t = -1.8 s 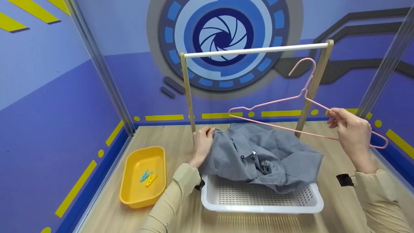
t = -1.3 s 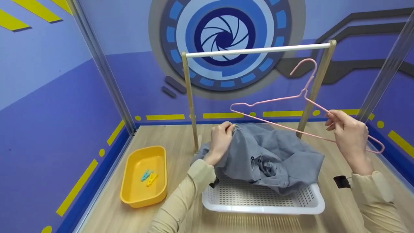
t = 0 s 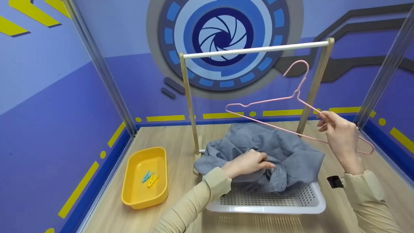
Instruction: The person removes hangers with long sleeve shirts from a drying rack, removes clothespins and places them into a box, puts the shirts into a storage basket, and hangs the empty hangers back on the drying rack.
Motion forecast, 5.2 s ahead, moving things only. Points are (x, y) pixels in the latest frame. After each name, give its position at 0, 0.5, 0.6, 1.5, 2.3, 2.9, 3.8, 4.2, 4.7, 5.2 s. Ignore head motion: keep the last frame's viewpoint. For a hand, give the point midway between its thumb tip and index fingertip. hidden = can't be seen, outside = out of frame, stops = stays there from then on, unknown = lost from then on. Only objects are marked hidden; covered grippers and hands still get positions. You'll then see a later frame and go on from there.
pink wire hanger: (298, 113) (298, 114) (298, 114) (300, 112) (299, 113) (296, 115) (296, 115) (297, 105) (301, 85) (301, 83)
left hand: (270, 168) (258, 151) (254, 145) (201, 102) (191, 92) stops
right hand: (322, 117) (321, 118) (322, 118) (324, 116) (322, 117) (319, 118) (317, 118) (319, 108) (322, 86) (320, 85)

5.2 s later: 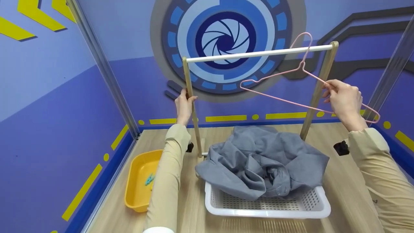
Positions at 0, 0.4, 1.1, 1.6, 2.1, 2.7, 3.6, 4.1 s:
pink wire hanger: (305, 86) (301, 93) (299, 95) (297, 96) stops
left hand: (197, 95) (197, 95) (197, 95) (196, 95) (196, 96) (194, 97) (233, 130) (236, 143)
right hand: (324, 88) (320, 95) (316, 98) (316, 93) (289, 113) (277, 127) (271, 138) (277, 148)

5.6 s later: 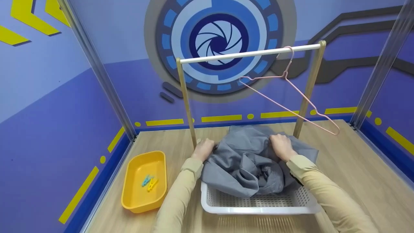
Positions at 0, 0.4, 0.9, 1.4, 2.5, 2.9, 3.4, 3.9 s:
left hand: (215, 149) (213, 145) (217, 129) (233, 124) (249, 142) (249, 154) (249, 175) (249, 182)
right hand: (275, 143) (278, 141) (272, 130) (263, 126) (258, 141) (257, 152) (259, 168) (260, 175)

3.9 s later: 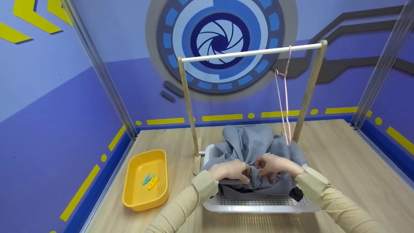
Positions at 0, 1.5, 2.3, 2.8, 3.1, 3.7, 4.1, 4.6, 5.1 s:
left hand: (250, 181) (241, 141) (239, 147) (237, 147) (237, 146) (236, 145) (236, 144) (234, 138) (234, 135)
right hand: (261, 173) (262, 140) (267, 148) (269, 147) (270, 146) (272, 146) (269, 142) (273, 135) (273, 131)

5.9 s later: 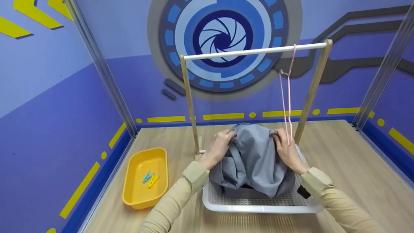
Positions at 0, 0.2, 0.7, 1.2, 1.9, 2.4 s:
gray long sleeve shirt: (253, 160) (253, 161) (253, 166) (255, 173) (258, 176) hidden
left hand: (235, 139) (234, 142) (241, 148) (243, 160) (248, 172) unknown
right hand: (275, 136) (275, 138) (272, 143) (268, 153) (268, 173) unknown

